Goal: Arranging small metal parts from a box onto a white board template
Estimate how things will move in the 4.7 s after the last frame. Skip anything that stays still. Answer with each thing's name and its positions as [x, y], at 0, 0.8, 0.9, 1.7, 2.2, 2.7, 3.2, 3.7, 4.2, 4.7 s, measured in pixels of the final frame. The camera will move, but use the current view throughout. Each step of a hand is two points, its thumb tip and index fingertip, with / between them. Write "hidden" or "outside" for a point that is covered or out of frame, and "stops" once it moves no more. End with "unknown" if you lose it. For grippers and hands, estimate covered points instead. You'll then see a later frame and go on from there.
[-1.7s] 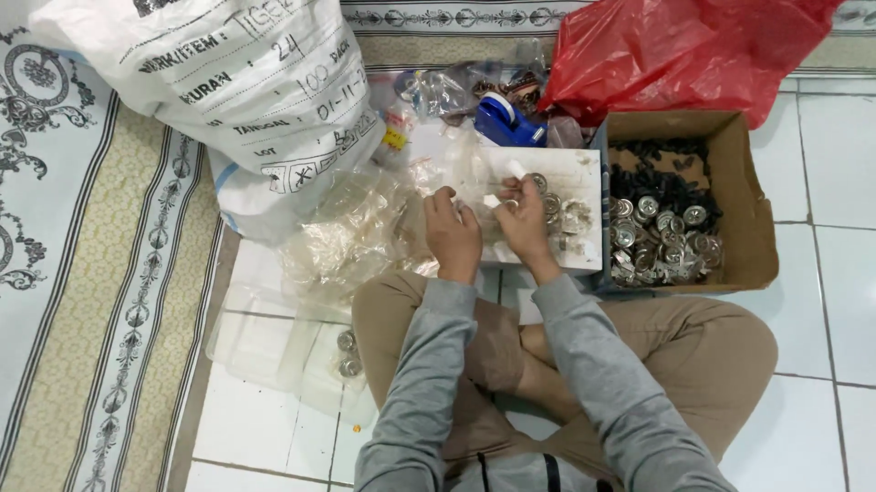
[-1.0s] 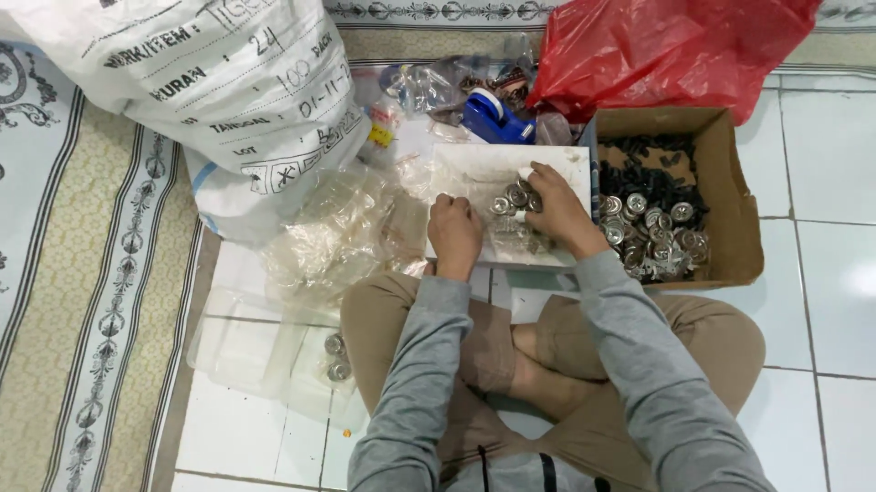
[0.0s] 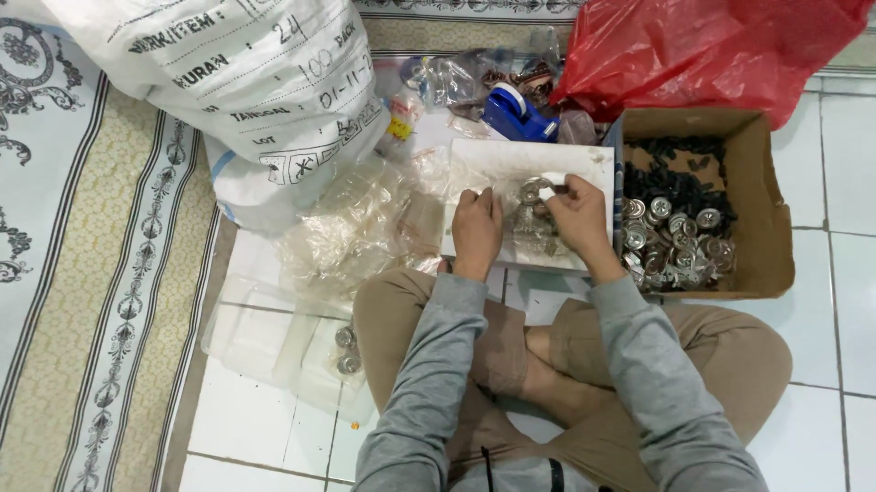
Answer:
round silver metal disc: [534, 190] [520, 190] [511, 192] hidden hidden hidden hidden hidden hidden hidden
round silver metal disc: hidden hidden hidden [553, 208] [565, 200] [521, 197] hidden hidden hidden hidden
round silver metal disc: hidden hidden hidden [531, 188] [531, 188] [531, 188] [531, 188] [522, 194] [542, 183] [514, 195]
left hand: [496, 201]/[490, 192] [506, 209]/[509, 188] [505, 209]/[503, 190] [503, 210]/[496, 197] [503, 199]/[500, 191] [509, 195]/[506, 189] [484, 201]/[482, 195] [490, 204]/[488, 195] [495, 200]/[493, 193] [506, 203]/[508, 196]
right hand: [546, 199]/[548, 187] [517, 202]/[531, 183] [515, 209]/[521, 194] [556, 224]/[545, 198] [572, 198]/[593, 174] [511, 206]/[522, 197] [541, 206]/[542, 180] [528, 210]/[513, 179] [552, 189]/[565, 156] [515, 197]/[528, 186]

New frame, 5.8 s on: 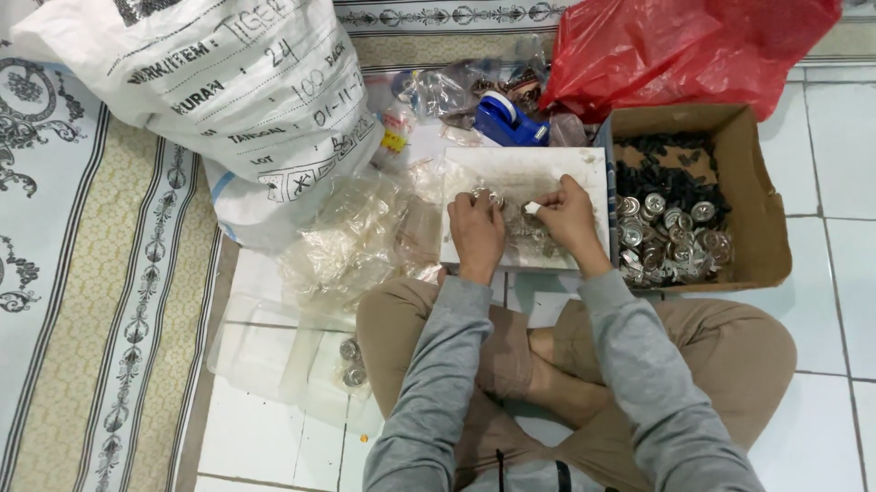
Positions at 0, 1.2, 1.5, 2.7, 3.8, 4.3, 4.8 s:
clear plastic bag for metal discs: [505, 215] [507, 193] [507, 200] [512, 199] [504, 202] [505, 201] [501, 207]
left hand: [494, 208]/[489, 196] [510, 233]/[501, 221] [499, 184]/[464, 181] [511, 195]/[502, 174] [527, 259]/[509, 211] [506, 246]/[509, 240] [508, 264]/[507, 261]
right hand: [533, 208]/[554, 184] [533, 215]/[536, 210] [541, 231]/[539, 221] [538, 240]/[541, 235] [538, 254]/[539, 243] [534, 255]/[531, 229] [534, 243]/[528, 214]

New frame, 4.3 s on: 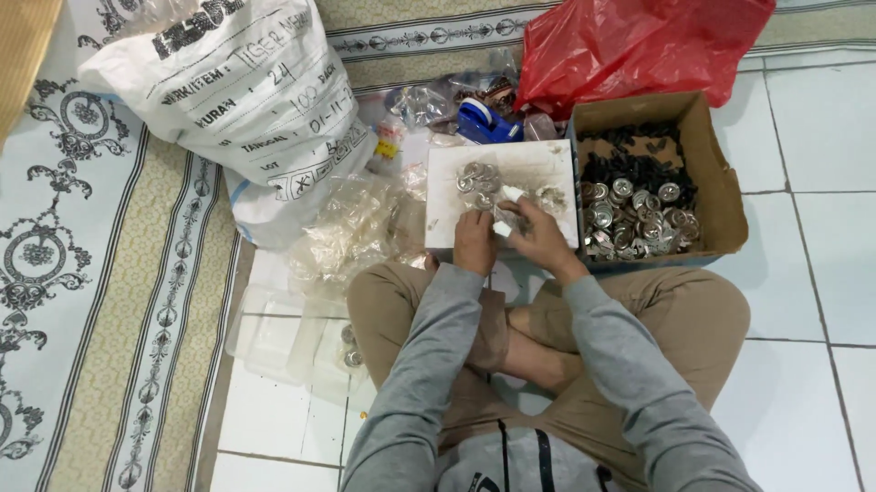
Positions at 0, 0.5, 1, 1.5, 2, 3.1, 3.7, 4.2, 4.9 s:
left hand: [489, 231]/[491, 225] [492, 249]/[490, 245] [487, 204]/[478, 181] [485, 252]/[492, 243] [481, 229]/[483, 225] [482, 211]/[477, 213] [487, 221]/[487, 215] [493, 207]/[485, 203] [502, 215]/[489, 204]
right hand: [506, 232]/[502, 209] [504, 220]/[500, 197] [509, 237]/[515, 201] [524, 254]/[515, 218] [521, 224]/[526, 216] [516, 212]/[511, 202] [524, 206]/[520, 199] [522, 125]/[520, 116] [512, 127]/[511, 123]

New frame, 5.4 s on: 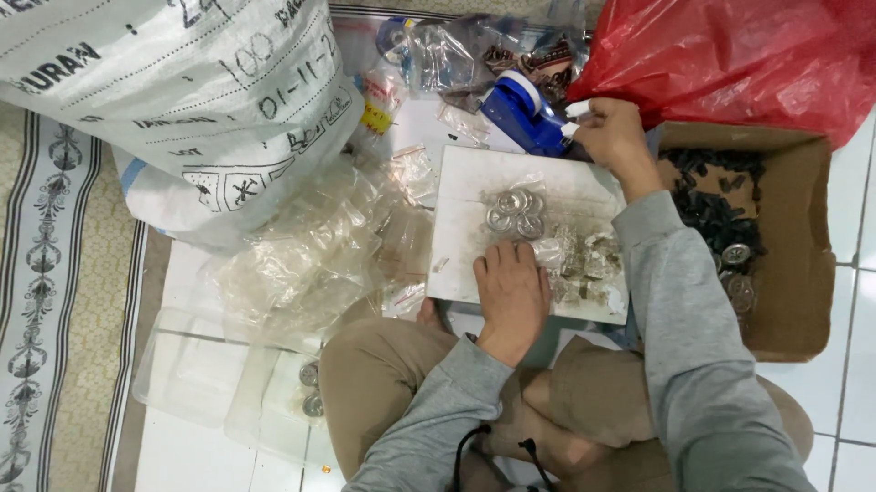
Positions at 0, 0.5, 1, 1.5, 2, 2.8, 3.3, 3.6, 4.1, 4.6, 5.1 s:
strip of clear tape: hidden [575, 138] [578, 137] [559, 195] [526, 233] [532, 231] [534, 232] [532, 232] hidden hidden hidden
left hand: [544, 275]/[527, 257] [544, 275]/[527, 256] [538, 280]/[525, 258] [519, 261]/[521, 254] [520, 244]/[519, 234] [519, 241]/[519, 240] [525, 245]/[516, 239] [524, 241]/[518, 233] [530, 270]/[531, 259] [556, 241]/[547, 236] [546, 251]/[555, 231]
right hand: [571, 128]/[575, 109] [580, 145]/[600, 130] [600, 137]/[610, 117] [560, 208]/[569, 181] [534, 244]/[552, 216] [559, 243]/[585, 200] [569, 236]/[584, 206] [567, 236]/[586, 204] [556, 230]/[576, 200] [548, 238]/[559, 225] [583, 240]/[580, 220]

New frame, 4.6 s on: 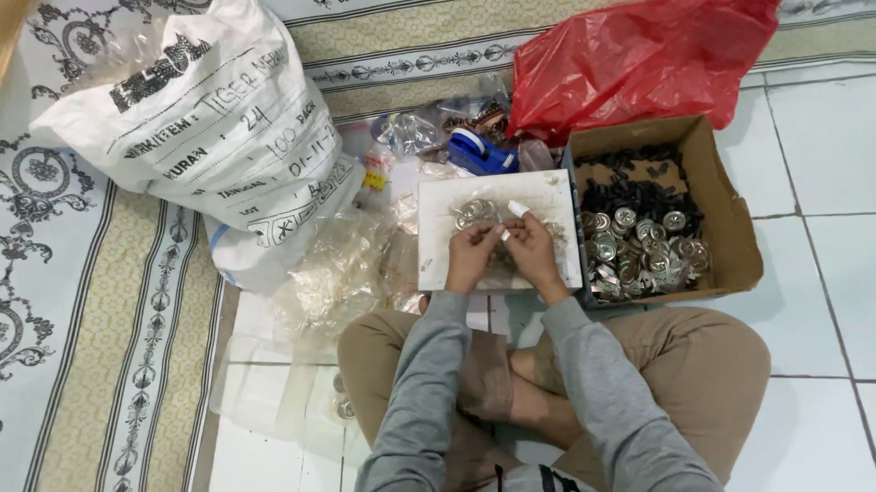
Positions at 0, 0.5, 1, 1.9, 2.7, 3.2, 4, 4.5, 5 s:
clear plastic bag for metal discs: [478, 219] [479, 219] [482, 219] [487, 245] [489, 242] [491, 241] [500, 243] [501, 237] [336, 342]
left hand: [502, 226]/[499, 227] [488, 228]/[493, 214] [487, 237]/[485, 236] [466, 231]/[464, 237] [464, 248]/[445, 222] [490, 258]/[477, 240] [483, 237]/[452, 239] [469, 232]/[468, 231] [302, 352]/[305, 348]
right hand: [503, 231]/[510, 220] [525, 223]/[521, 210] [532, 231]/[530, 218] [508, 242]/[516, 221] [511, 252]/[507, 230] [504, 254]/[503, 230] [529, 245]/[544, 237] [528, 227]/[537, 206] [354, 301]/[356, 266]

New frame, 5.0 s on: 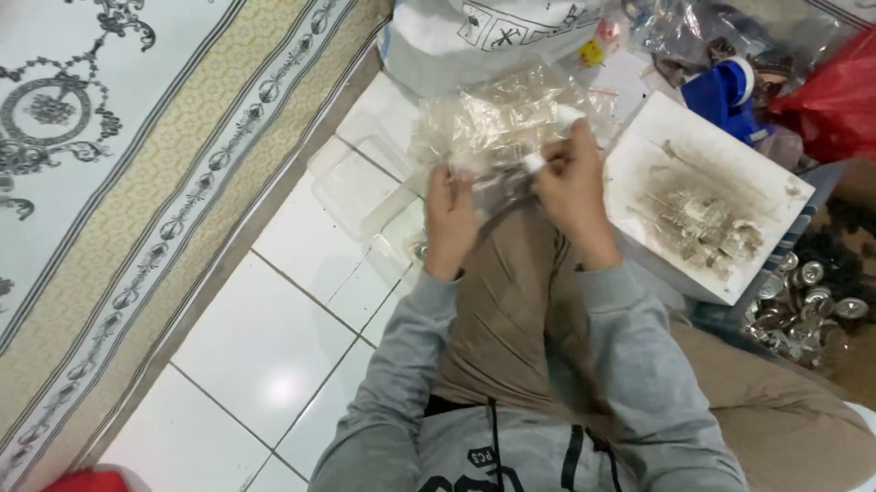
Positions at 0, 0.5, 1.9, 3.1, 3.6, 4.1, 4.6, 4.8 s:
clear plastic bag for metal discs: [495, 184] [415, 221] [437, 238] [437, 238] [437, 238] [437, 238] hidden hidden
left hand: [464, 171]/[464, 169] [399, 232]/[372, 220] [630, 340]/[629, 297] [694, 291]/[679, 288] [719, 314]/[719, 306] [706, 277]/[691, 288] [688, 282]/[689, 280] [682, 284]/[689, 282]
right hand: [537, 158]/[565, 125] [436, 196]/[433, 167] [607, 279]/[607, 270] [672, 294]/[688, 275] [686, 298]/[700, 268] [700, 314]/[700, 276] [671, 314]/[672, 287] [689, 316]/[685, 298]

